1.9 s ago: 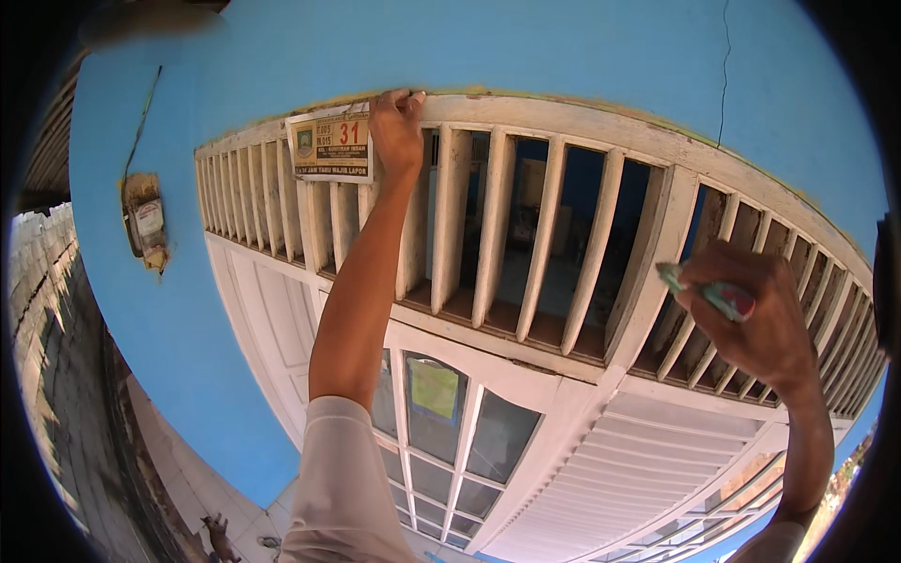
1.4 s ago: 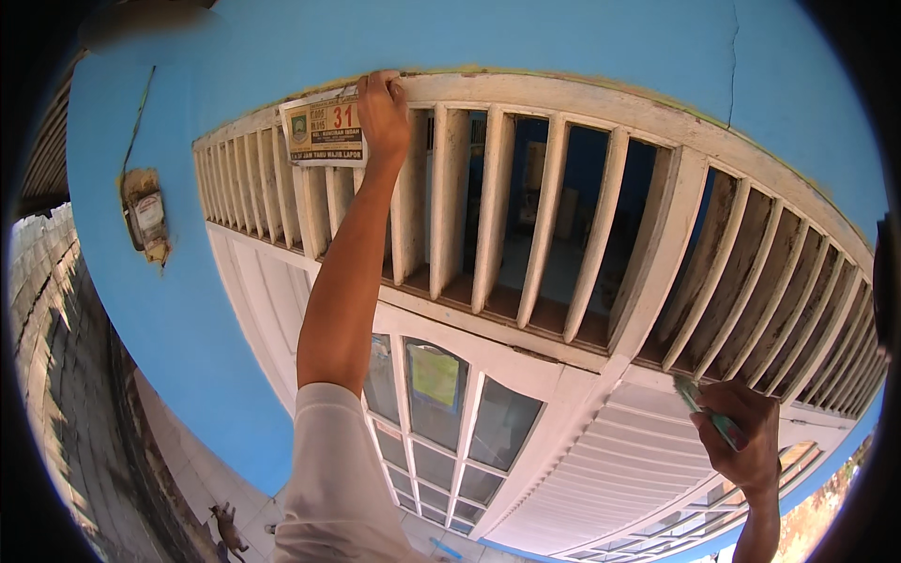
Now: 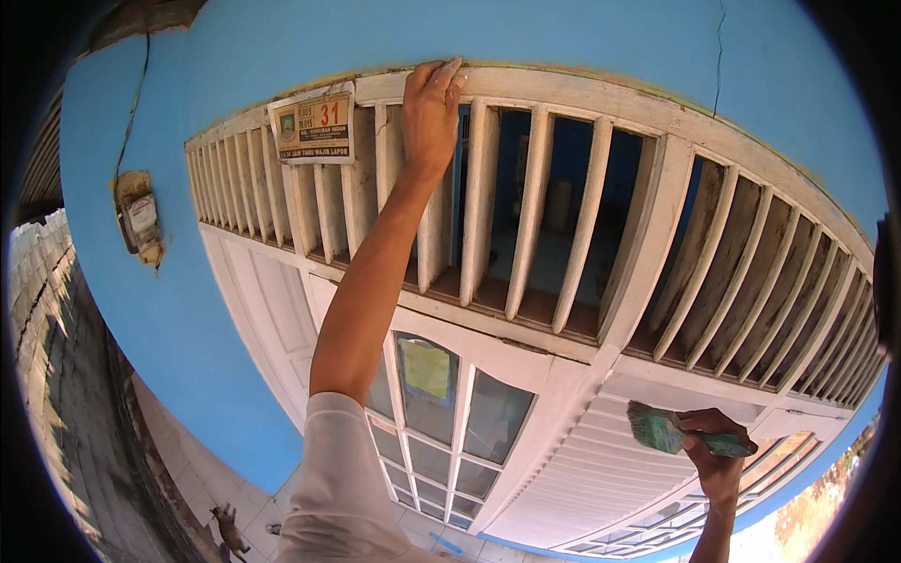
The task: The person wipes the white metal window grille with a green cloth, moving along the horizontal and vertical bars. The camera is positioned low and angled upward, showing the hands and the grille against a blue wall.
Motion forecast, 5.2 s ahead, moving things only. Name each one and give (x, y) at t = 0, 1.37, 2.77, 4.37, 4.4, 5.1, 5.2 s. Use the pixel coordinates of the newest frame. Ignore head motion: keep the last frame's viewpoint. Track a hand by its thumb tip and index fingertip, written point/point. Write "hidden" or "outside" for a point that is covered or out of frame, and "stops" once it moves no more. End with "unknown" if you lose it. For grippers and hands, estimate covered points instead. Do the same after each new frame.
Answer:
green paint-stained paintbrush: (679, 434) (672, 478) (633, 479) (617, 490) (616, 490) (614, 488) (608, 487)
left hand: (458, 81)/(457, 62) (438, 79)/(441, 73) (440, 72)/(435, 75) (442, 78)/(435, 70) (443, 77)/(440, 67) (435, 75)/(431, 67) (438, 78)/(431, 71)
right hand: (680, 444)/(685, 428) (681, 478)/(683, 470) (642, 475)/(642, 467) (623, 486)/(623, 479) (622, 486)/(622, 479) (620, 483)/(620, 477) (615, 481)/(614, 475)

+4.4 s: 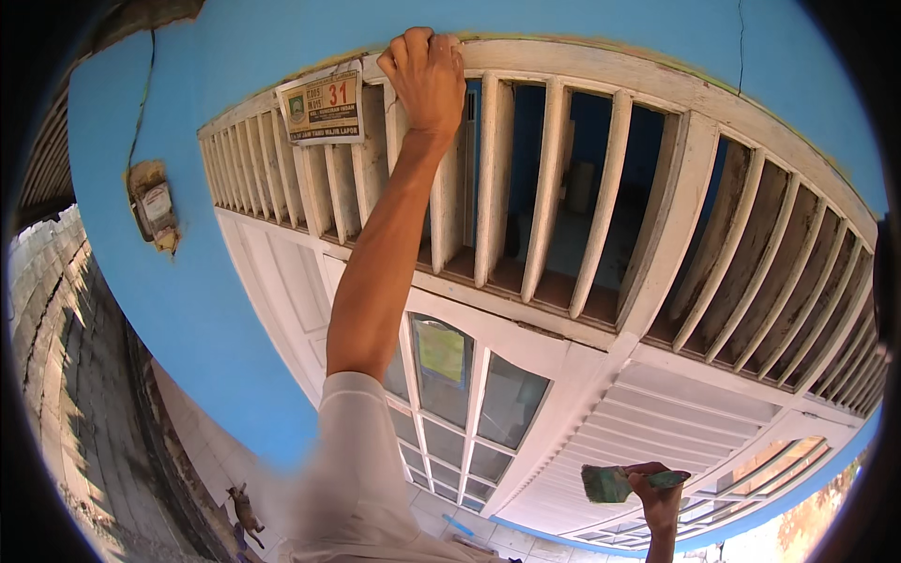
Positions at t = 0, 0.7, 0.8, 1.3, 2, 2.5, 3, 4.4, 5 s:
green paint-stained paintbrush: (626, 481) (624, 479) (618, 478) (617, 483) (619, 490) (609, 503) (602, 431) (470, 256) (467, 277)
left hand: (456, 49)/(451, 39) (448, 49)/(443, 40) (451, 51)/(444, 44) (450, 54)/(442, 48) (476, 57)/(463, 48) (335, 226)/(345, 229) (638, 558)/(655, 543) (502, 543)/(508, 533) (505, 530)/(511, 520)
right hand: (632, 478)/(633, 471) (631, 474)/(631, 468) (626, 472)/(625, 466) (624, 475)/(624, 472) (626, 485)/(626, 479) (618, 498)/(618, 494) (601, 441)/(606, 422) (463, 284)/(472, 272) (481, 291)/(484, 283)

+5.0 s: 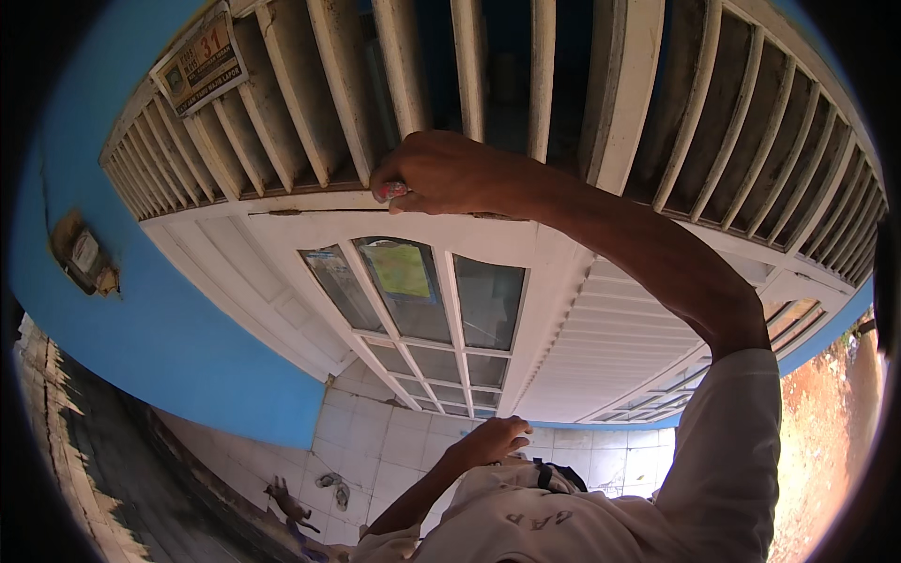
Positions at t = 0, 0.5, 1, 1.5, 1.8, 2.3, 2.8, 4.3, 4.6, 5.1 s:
green paint-stained paintbrush: (393, 190) (471, 176) (244, 180) (253, 189) (247, 181) (225, 199) (270, 194) (245, 216) (264, 215) (272, 186)
left hand: (527, 445)/(528, 432) (499, 436)/(502, 425) (486, 431)/(488, 421) (486, 444)/(488, 434) (480, 455)/(480, 448) (478, 455)/(478, 447) (476, 465)/(474, 456) (456, 479)/(452, 472) (447, 474)/(446, 468) (460, 457)/(459, 449)
right hand: (413, 200)/(413, 190) (490, 191)/(499, 179) (254, 191)/(264, 179) (248, 201)/(259, 185) (244, 190)/(260, 170) (231, 216)/(230, 204) (267, 200)/(277, 178) (239, 220)/(247, 202) (252, 224)/(256, 202) (260, 194)/(262, 182)

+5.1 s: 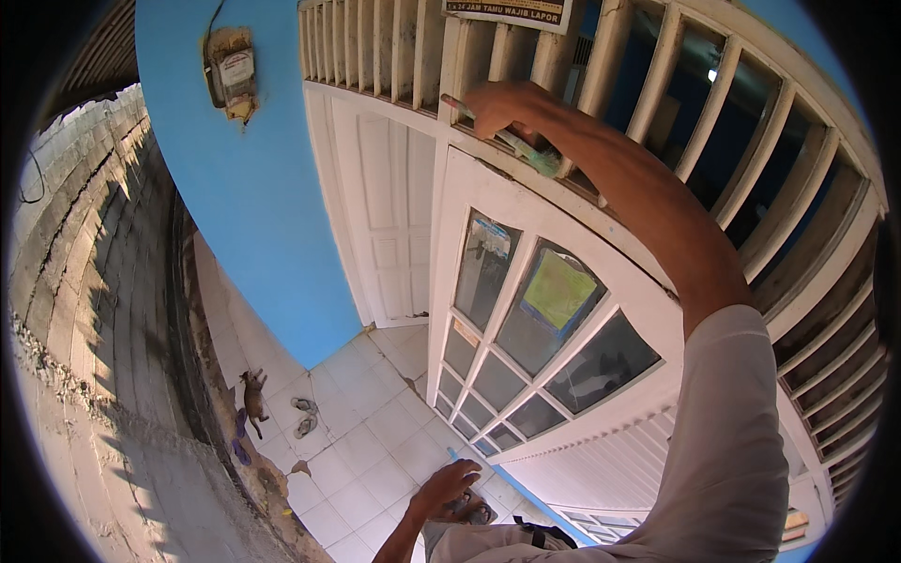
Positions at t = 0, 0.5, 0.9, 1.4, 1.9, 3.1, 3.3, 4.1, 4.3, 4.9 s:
green paint-stained paintbrush: (507, 137) (455, 116) (486, 130) (574, 179) (543, 145) (658, 240) (713, 279) (747, 312) (770, 335) (684, 280)
left hand: (477, 477)/(479, 470) (482, 471)/(482, 462) (475, 481)/(475, 475) (473, 489)/(473, 484) (487, 477)/(488, 468) (476, 486)/(474, 481) (468, 490)/(464, 485) (474, 481)/(471, 476) (469, 484)/(467, 479) (476, 471)/(475, 465)
right hand: (492, 135)/(497, 126) (427, 111)/(448, 101) (476, 135)/(503, 128) (597, 199)/(607, 194) (550, 169)/(580, 166) (660, 251)/(663, 238) (699, 275)/(731, 277) (741, 319)/(745, 316) (767, 327)/(770, 327) (678, 273)/(683, 263)

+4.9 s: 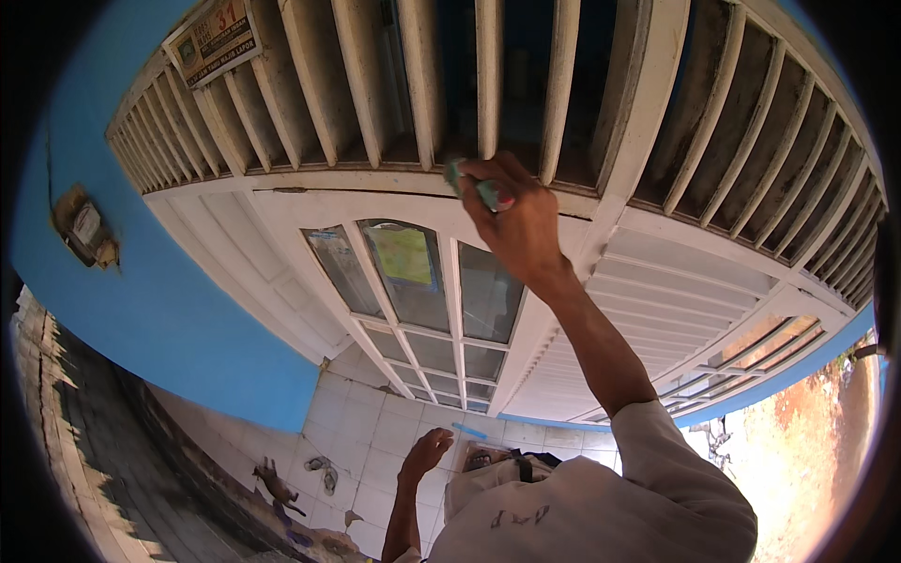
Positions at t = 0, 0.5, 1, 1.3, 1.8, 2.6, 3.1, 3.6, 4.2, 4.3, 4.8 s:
green paint-stained paintbrush: (479, 187) (390, 189) (242, 193) (313, 163) (467, 167) (260, 182) (225, 190) (251, 167) (252, 167) (249, 155) (271, 149)
left hand: (451, 440)/(450, 436) (447, 444)/(445, 437) (439, 477)/(438, 473) (430, 484)/(429, 480) (432, 459)/(431, 456) (441, 501)/(440, 501) (428, 480)/(426, 478) (438, 489)/(438, 487) stops
right hand: (468, 185)/(467, 173) (395, 197)/(399, 182) (243, 199)/(240, 192) (319, 181)/(326, 165) (458, 159)/(459, 158) (256, 182)/(262, 172) (230, 197)/(222, 189) (238, 171)/(248, 152) (247, 173)/(266, 159) (239, 157)/(265, 143) (266, 151)/(296, 128)

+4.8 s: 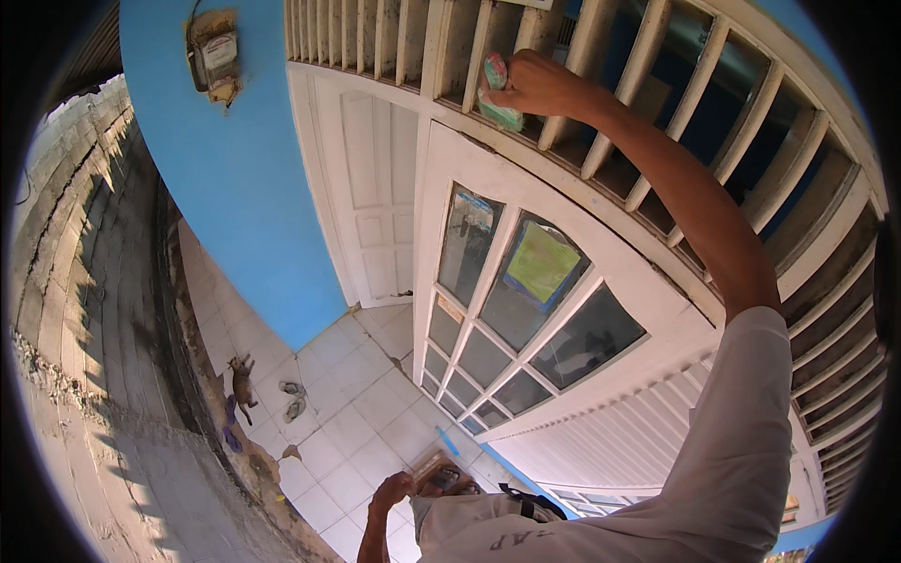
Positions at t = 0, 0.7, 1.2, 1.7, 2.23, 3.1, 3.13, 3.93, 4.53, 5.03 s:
green paint-stained paintbrush: (497, 96) (546, 129) (607, 171) (631, 183) (665, 211) (755, 298) (762, 293) (720, 341) (753, 395) (862, 315)
left hand: (413, 483)/(413, 481) (414, 483)/(416, 483) (418, 477)/(419, 478) (419, 478)/(418, 477) (424, 477)/(424, 475) (423, 479)/(421, 479) (424, 478)/(422, 478) (442, 454)/(437, 455) (432, 451)/(430, 448) (434, 437)/(432, 434)
right hand: (492, 94)/(531, 94) (543, 129)/(576, 124) (594, 171)/(637, 172) (620, 187)/(659, 192) (655, 213)/(687, 221) (742, 286)/(747, 291) (746, 289)/(750, 291) (720, 343)/(729, 334) (747, 375)/(754, 370) (852, 309)/(865, 298)

